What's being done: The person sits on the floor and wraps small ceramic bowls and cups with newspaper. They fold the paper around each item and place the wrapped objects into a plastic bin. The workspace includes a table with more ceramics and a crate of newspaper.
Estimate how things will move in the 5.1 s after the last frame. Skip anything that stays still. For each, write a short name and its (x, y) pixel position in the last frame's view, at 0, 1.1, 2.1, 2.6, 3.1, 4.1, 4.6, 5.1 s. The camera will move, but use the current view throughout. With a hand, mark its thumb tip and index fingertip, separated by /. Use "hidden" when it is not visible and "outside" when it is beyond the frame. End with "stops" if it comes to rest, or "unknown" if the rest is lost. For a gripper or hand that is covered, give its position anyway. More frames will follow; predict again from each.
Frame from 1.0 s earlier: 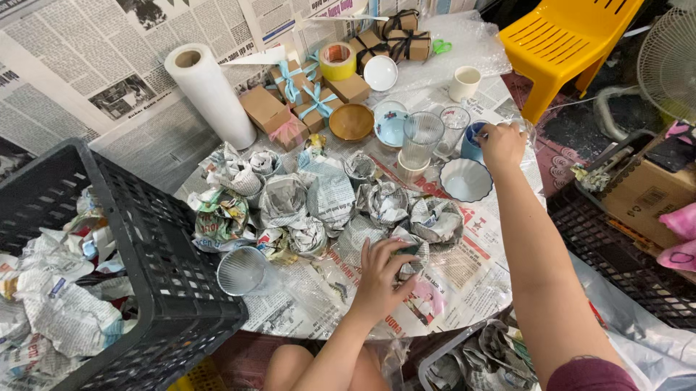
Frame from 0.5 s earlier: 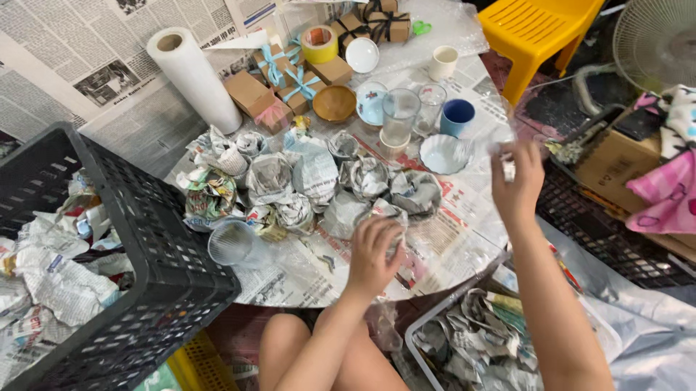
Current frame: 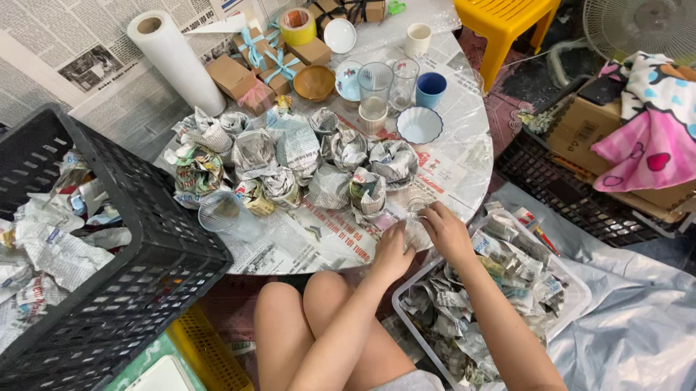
newspaper wrapping sheet: (507, 256) (507, 256) (520, 259) (486, 271) (443, 280) (327, 244) (325, 251) (322, 249)
left hand: (413, 247)/(402, 220) (421, 250)/(415, 229) (459, 291)/(455, 283) (464, 264)/(457, 267) (373, 241)/(388, 240) (301, 246)/(276, 241) (349, 262)/(334, 229) (325, 249)/(320, 229)
right hand: (422, 222)/(422, 213) (474, 311)/(490, 289) (548, 280)/(542, 285) (503, 290)/(527, 275) (482, 285)/(481, 276) (359, 245)/(362, 242) (403, 239)/(425, 233) (412, 222)/(419, 211)

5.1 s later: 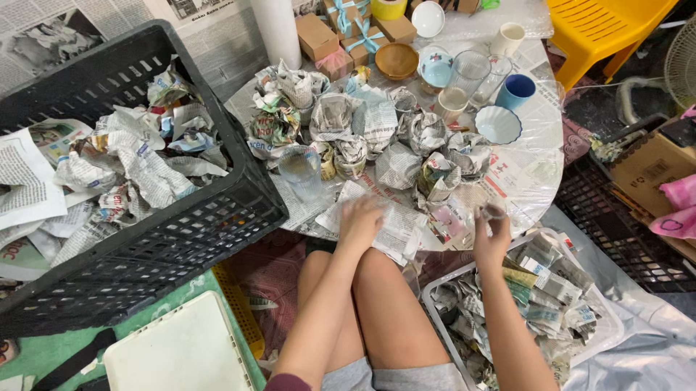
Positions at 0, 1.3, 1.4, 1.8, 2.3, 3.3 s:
small clear glass: (488, 214) (363, 215) (362, 215) (367, 215) hidden hidden
newspaper wrapping sheet: (378, 223) (370, 211) (370, 211) (372, 213) (374, 213) (366, 212)
left hand: (382, 223)/(382, 203) (342, 203)/(332, 201) (344, 204)/(335, 203) (358, 200)/(355, 207) (352, 198)/(354, 196) (361, 207)/(351, 202)
right hand: (478, 216)/(488, 207) (361, 207)/(368, 206) (361, 207)/(367, 207) (368, 206)/(375, 206) (375, 213)/(383, 208) (371, 221)/(378, 211)

